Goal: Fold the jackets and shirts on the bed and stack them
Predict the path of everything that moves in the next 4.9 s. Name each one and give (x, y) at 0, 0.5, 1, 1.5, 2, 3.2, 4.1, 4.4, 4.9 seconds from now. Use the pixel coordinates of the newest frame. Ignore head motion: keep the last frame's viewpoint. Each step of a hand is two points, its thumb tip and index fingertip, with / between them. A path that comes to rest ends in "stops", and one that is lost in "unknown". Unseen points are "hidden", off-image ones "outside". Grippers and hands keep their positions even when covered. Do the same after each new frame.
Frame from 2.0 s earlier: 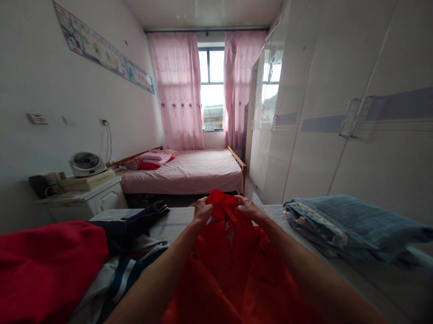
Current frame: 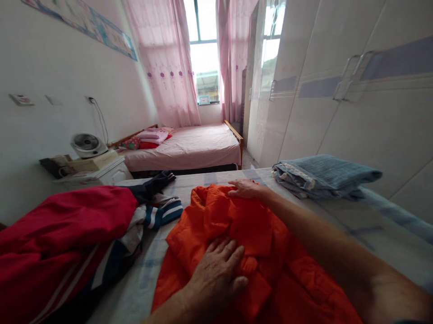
orange hooded jacket: (237, 252) (249, 293) outside (250, 314) (241, 315) (325, 310) (314, 301) (325, 314) (321, 316)
left hand: (245, 281)/(246, 249) (241, 299)/(240, 258) outside (216, 307)/(206, 261) (155, 304)/(148, 278) (405, 305)/(395, 301) outside/(333, 313) outside/(329, 313) (261, 261)/(248, 241)
right hand: (231, 195)/(229, 186) (250, 216)/(246, 216) outside (288, 244)/(292, 225) (261, 270)/(258, 230) outside (325, 251)/(325, 232) (337, 261)/(319, 261) (330, 268)/(313, 258)

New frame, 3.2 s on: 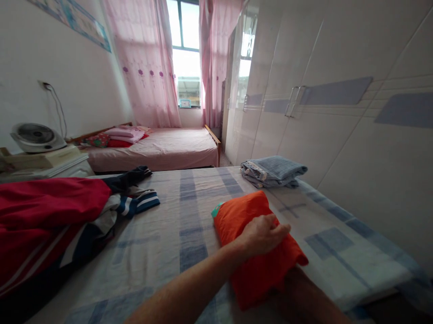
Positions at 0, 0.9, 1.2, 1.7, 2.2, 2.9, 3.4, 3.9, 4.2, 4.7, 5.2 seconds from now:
orange hooded jacket: (256, 245) (253, 246) (256, 248) (255, 251) (254, 249) (313, 190) (316, 207) (316, 210) (322, 213) (315, 214) (265, 201)
left hand: (290, 228)/(289, 229) (265, 282)/(262, 249) (259, 278)/(260, 249) (221, 224)/(214, 216) (218, 222)/(230, 222) (220, 223)/(234, 221) (224, 225)/(238, 229) (226, 227)/(238, 232) (228, 231)/(239, 233) (230, 233)/(240, 234) (238, 254)/(243, 245)
right hand: (277, 289)/(262, 268) (266, 217)/(269, 207) (268, 218)/(260, 223) (264, 223)/(257, 222) (265, 223)/(255, 214) (321, 194)/(316, 187) (320, 202)/(310, 203) (360, 195)/(385, 187) (283, 195)/(294, 188) (310, 198)/(320, 193) unknown

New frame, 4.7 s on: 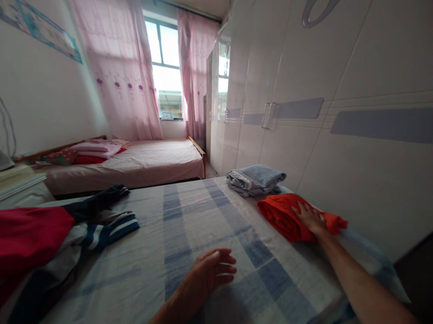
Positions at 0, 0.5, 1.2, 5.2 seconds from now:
orange hooded jacket: (298, 218) (286, 211) stops
red and navy track jacket: (30, 241) (30, 241) outside hidden
left hand: (220, 253)/(231, 252) (230, 277)/(234, 264) outside unknown

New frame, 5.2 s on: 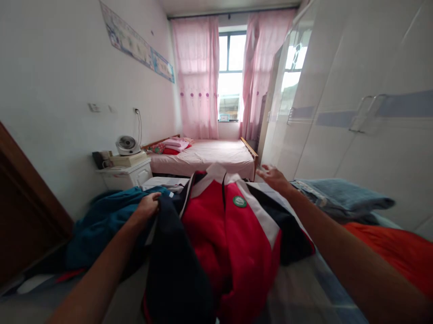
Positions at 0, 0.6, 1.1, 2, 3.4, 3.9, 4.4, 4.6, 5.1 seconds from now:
red and navy track jacket: hidden (228, 233) (239, 209) (232, 218) (240, 250) (242, 240) (234, 237) (235, 235) (246, 243)
right hand: (259, 170)/(261, 166) (295, 200)/(290, 196) (324, 170)/(321, 163) (253, 277)/(248, 267) (308, 221)/(308, 222) (307, 212)/(296, 210) (259, 195)/(260, 199) (264, 198)/(259, 196) (296, 218)/(286, 214)

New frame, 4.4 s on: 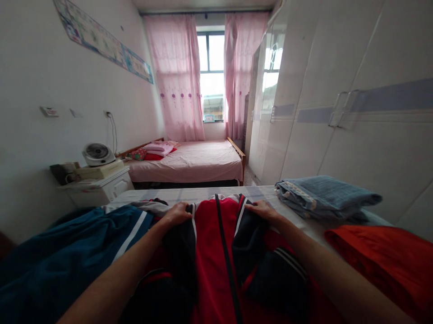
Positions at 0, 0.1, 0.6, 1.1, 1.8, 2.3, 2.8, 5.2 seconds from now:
red and navy track jacket: (222, 261) (221, 261) (233, 276) (228, 252) (227, 268) (236, 268) (243, 279) (236, 243)
left hand: (193, 211)/(192, 208) (189, 214)/(196, 209) (187, 250)/(201, 239) (194, 211)/(194, 204) (126, 224)/(127, 206) (232, 246)/(232, 238) (200, 252)/(206, 258) (247, 291)/(246, 287)
right hand: (247, 204)/(249, 209) (252, 208)/(248, 205) (289, 232)/(279, 228) (266, 207)/(267, 204) (299, 253)/(297, 254) (289, 197)/(276, 192) (311, 275)/(312, 271) (276, 220)/(278, 218)

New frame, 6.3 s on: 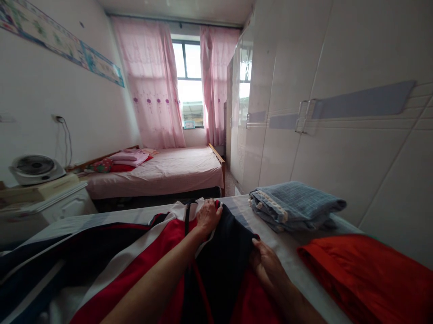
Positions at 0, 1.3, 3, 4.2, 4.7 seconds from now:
red and navy track jacket: (193, 270) (193, 285) outside outside outside
left hand: (222, 207)/(216, 204) (220, 210)/(220, 204) outside outside outside
right hand: (250, 239)/(250, 235) (251, 240)/(253, 235) (249, 251)/(252, 245) (245, 264)/(248, 260) outside

